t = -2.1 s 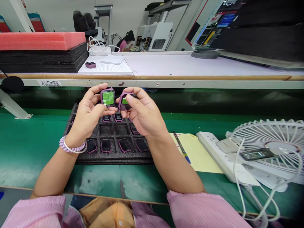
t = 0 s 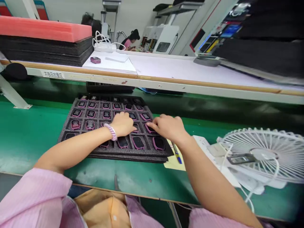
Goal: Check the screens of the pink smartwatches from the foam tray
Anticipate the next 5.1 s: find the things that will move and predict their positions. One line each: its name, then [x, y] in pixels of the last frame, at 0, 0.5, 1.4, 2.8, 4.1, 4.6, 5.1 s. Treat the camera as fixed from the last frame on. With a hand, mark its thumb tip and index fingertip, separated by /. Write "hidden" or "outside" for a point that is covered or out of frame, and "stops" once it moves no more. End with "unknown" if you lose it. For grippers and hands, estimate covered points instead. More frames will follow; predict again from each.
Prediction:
pink smartwatch: hidden [141, 117] [102, 102] [102, 100] [103, 100] [103, 100] [104, 98]
pink smartwatch: [150, 128] [151, 121] [117, 102] [118, 102] stops
left hand: [136, 126]/[130, 124] [140, 120]/[138, 117] [108, 105]/[107, 94] [110, 104]/[108, 91] [111, 104]/[109, 92] [112, 103]/[109, 91] [110, 100]/[106, 88]
right hand: [149, 121]/[154, 125] [144, 120]/[148, 120] [119, 104]/[113, 94] [120, 104]/[117, 93] [120, 104]/[119, 93] [120, 103]/[118, 92] [122, 101]/[118, 91]

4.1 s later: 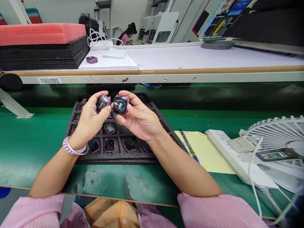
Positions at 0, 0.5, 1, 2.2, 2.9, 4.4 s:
pink smartwatch: [103, 103] [102, 103] [104, 100] [110, 105] stops

